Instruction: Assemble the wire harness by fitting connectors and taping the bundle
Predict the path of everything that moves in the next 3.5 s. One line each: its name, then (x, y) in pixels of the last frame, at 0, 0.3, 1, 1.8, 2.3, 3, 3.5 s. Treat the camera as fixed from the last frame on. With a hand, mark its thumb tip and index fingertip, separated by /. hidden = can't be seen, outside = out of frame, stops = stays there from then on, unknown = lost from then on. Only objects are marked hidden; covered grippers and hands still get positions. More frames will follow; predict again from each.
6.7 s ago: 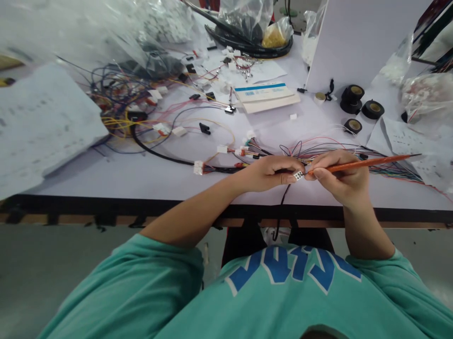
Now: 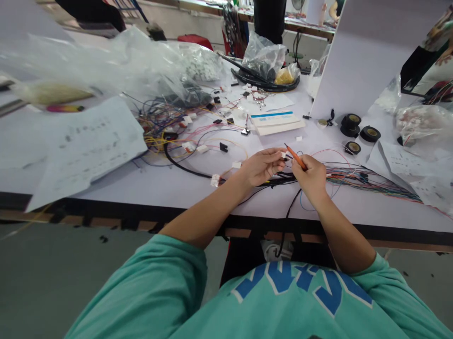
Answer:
orange pick tool: (297, 158) (297, 158) (293, 157) (296, 151) (320, 139) (320, 202) (324, 198)
multicolored wire harness: (289, 179) (289, 178) (288, 179) (290, 177) (297, 178) stops
white six-pin connector: (284, 154) (285, 156) (287, 160) (287, 161) (276, 145) hidden hidden
left hand: (280, 154)/(286, 152) (281, 156)/(288, 154) (292, 160)/(289, 157) (291, 164)/(290, 160) (277, 145)/(276, 144) (249, 137)/(244, 129) (245, 137)/(243, 131)
right hand: (294, 162)/(301, 172) (295, 162)/(301, 172) (293, 163)/(300, 172) (292, 164)/(297, 171) (308, 150)/(305, 154) (323, 198)/(319, 195) (309, 174)/(306, 169)

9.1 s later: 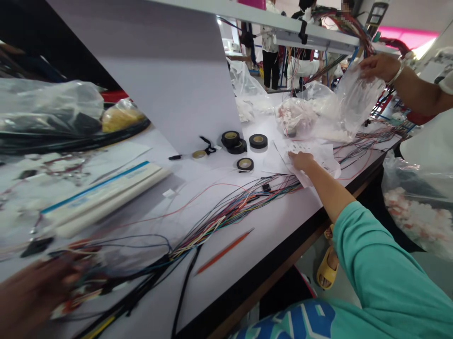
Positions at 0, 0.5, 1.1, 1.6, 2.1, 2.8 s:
multicolored wire harness: hidden hidden (179, 250) (148, 282) (153, 278) (151, 278)
right hand: (296, 162)/(290, 154) (295, 162)/(288, 153) (231, 209)/(212, 197) (145, 280)/(133, 281) (148, 278)/(137, 281) (149, 277)/(135, 283)

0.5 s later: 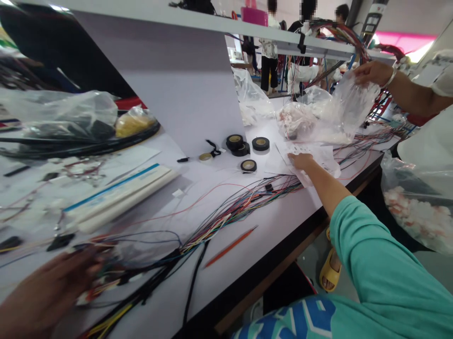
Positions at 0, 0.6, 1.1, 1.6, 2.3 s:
multicolored wire harness: hidden (187, 247) (159, 275) (163, 272) (162, 272)
right hand: (296, 163)/(289, 155) (236, 207)/(218, 196) (157, 273)/(145, 275) (159, 272)/(149, 274) (160, 270)/(147, 276)

